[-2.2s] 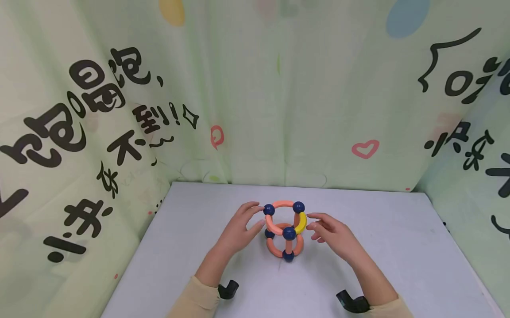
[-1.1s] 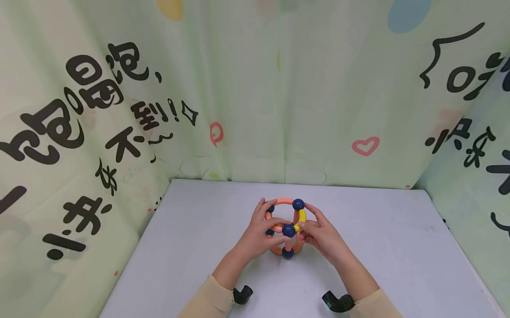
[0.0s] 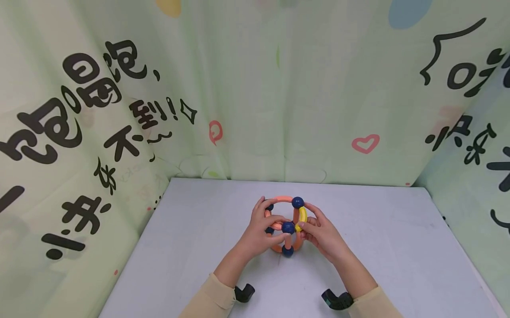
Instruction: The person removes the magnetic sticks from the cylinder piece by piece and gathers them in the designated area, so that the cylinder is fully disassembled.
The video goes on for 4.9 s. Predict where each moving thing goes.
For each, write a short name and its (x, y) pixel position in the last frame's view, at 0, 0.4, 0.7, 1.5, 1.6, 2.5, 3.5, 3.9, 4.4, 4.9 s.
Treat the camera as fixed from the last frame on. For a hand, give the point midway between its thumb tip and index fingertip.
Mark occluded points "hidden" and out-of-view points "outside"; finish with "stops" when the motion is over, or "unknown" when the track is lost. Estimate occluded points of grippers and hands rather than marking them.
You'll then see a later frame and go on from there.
left hand: (294, 227) (294, 228) (294, 228) (294, 228) (294, 228) (281, 213) (295, 247) (297, 250) (292, 249) (285, 248)
right hand: (306, 211) (306, 213) (306, 213) (311, 206) (312, 202) (302, 200) (303, 199) (303, 199) (305, 201) (305, 208)

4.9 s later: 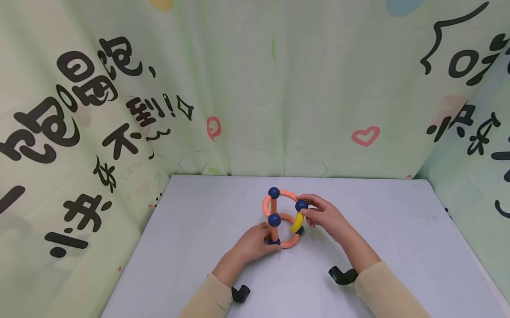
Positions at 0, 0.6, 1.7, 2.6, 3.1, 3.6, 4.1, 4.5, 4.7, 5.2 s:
yellow curved magnetic stick: (298, 223) (298, 223) (298, 223) (298, 223) (298, 223) (279, 226) stops
dark blue magnetic ball: (301, 206) (299, 213) (292, 219) stops
left hand: (285, 243) (279, 235) (274, 227) (267, 228) (280, 227) (292, 225) stops
right hand: (304, 203) (304, 209) (298, 215) (298, 212) (298, 212) (299, 208) (300, 193) stops

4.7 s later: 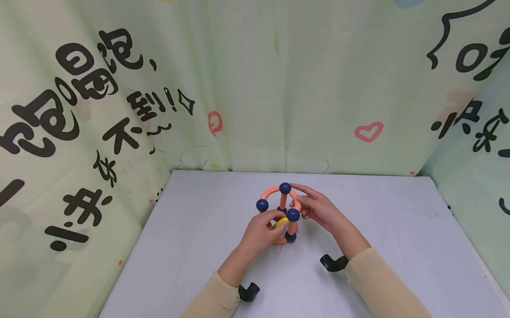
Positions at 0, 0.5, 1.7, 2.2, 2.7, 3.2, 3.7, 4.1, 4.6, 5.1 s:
yellow curved magnetic stick: (280, 222) (278, 224) (244, 220) (242, 214) (241, 214) (241, 213) (238, 210) stops
left hand: (294, 219) (292, 222) (257, 219) (255, 213) (253, 214) (254, 213) (254, 206) (265, 194) (274, 205) (273, 224)

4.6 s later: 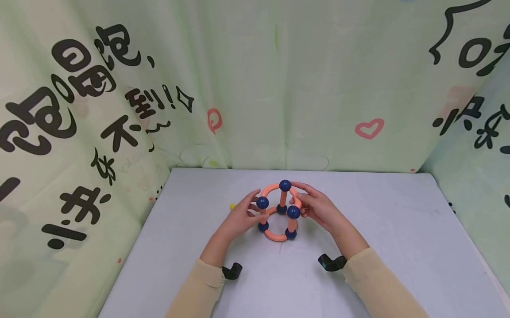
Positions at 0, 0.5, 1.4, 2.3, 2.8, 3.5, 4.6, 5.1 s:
dark blue magnetic ball: (293, 212) (293, 212) (293, 212) (293, 212) (293, 212) (279, 218) stops
pink curved magnetic stick: (296, 196) (296, 196) (298, 204) (297, 210) stops
left hand: (274, 204) (273, 223) (273, 221) (270, 213) (280, 213) (292, 219) stops
right hand: (300, 187) (300, 187) (302, 193) (302, 199) (302, 197) (302, 198) (297, 212) (298, 213)

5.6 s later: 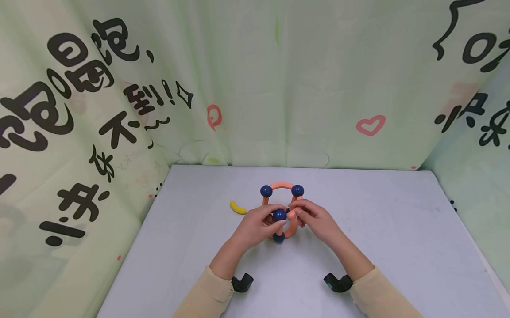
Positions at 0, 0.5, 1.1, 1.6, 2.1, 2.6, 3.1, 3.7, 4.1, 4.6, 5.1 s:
left hand: (292, 215) (291, 215) (292, 214) (290, 217) (290, 221) (290, 225) (289, 226) (288, 232) stops
right hand: (298, 207) (305, 201) (305, 195) (304, 193) (305, 192) (315, 187) (290, 208) (285, 212) stops

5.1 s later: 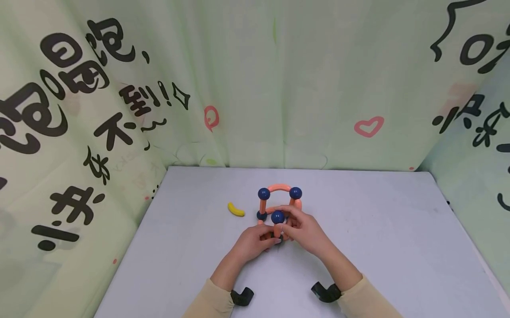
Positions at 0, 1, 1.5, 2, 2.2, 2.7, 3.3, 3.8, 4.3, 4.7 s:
dark blue magnetic ball: (277, 217) (278, 216) (294, 209) (324, 203) (331, 204) (337, 206) stops
right hand: (281, 216) (281, 214) (297, 207) (326, 201) (333, 201) (340, 202) (341, 204) (341, 204) (341, 202) (339, 198)

